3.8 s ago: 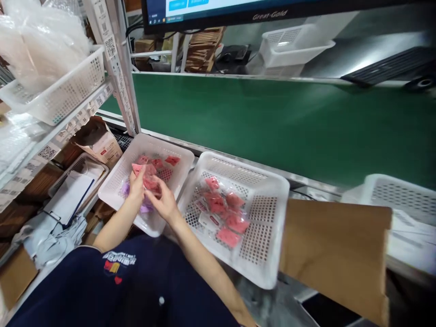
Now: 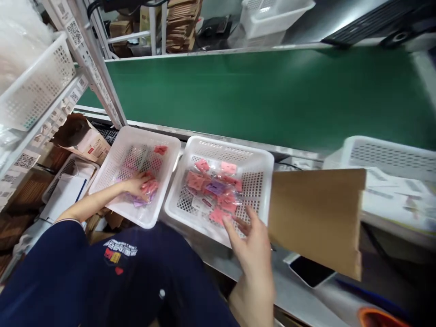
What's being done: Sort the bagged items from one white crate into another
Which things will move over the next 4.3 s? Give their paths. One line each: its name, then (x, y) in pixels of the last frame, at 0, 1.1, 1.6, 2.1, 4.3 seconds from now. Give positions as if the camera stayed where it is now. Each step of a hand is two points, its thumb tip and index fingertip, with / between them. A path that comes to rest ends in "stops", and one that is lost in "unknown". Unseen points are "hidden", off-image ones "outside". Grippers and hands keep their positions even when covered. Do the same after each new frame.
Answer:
bagged pink pieces: hidden (179, 182) (197, 180) (197, 180) hidden
bunch of bagged pink pieces: hidden (139, 209) (151, 209) (154, 192) (194, 176)
bunch of bagged purple pieces: (140, 201) (140, 201) (140, 201) (140, 201) (155, 212)
right hand: (220, 215)/(241, 203) (180, 180)/(185, 186) (160, 188)/(162, 196) unknown

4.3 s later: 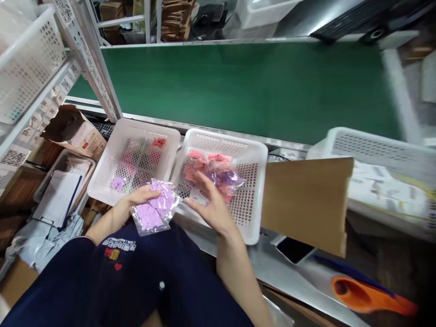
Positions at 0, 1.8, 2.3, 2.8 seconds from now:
bunch of bagged purple pieces: (155, 206) (208, 190) stops
bagged red piece: (159, 143) (159, 143) (155, 163) (150, 184)
left hand: (164, 193)/(169, 192) (199, 203)/(203, 171) unknown
right hand: (180, 197)/(190, 175) (236, 203)/(280, 198) (242, 210)/(285, 208) outside

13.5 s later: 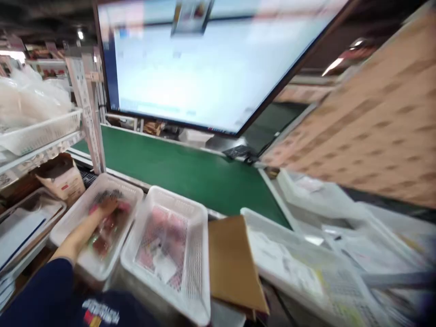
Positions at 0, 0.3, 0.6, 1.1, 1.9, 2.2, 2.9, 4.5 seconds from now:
bagged green and pale pink pieces: hidden hidden hidden (142, 260) (181, 257) (169, 231) stops
bagged bright pink piece: hidden (105, 209) (109, 225) (118, 261) (131, 284) (148, 252) (159, 230) (159, 230)
bagged brown and pale pink pieces: hidden hidden hidden (107, 227) (107, 227) (107, 227) hidden (120, 239)
left hand: (118, 206)/(119, 207) (113, 193)/(110, 195) unknown

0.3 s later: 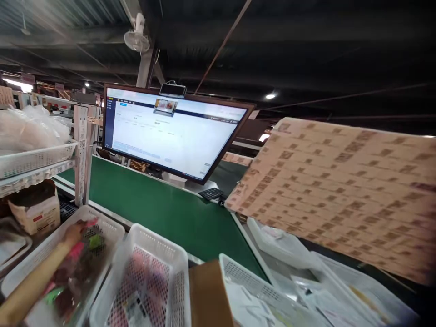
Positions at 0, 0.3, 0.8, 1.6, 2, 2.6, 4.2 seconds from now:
bagged green and pale pink pieces: hidden hidden (111, 323) (156, 317) (146, 281) stops
bagged bright pink piece: (77, 249) (78, 270) (82, 323) outside (120, 309) (135, 278) (135, 278)
bagged brown and pale pink pieces: hidden hidden (75, 274) (75, 274) (75, 274) hidden (90, 289)

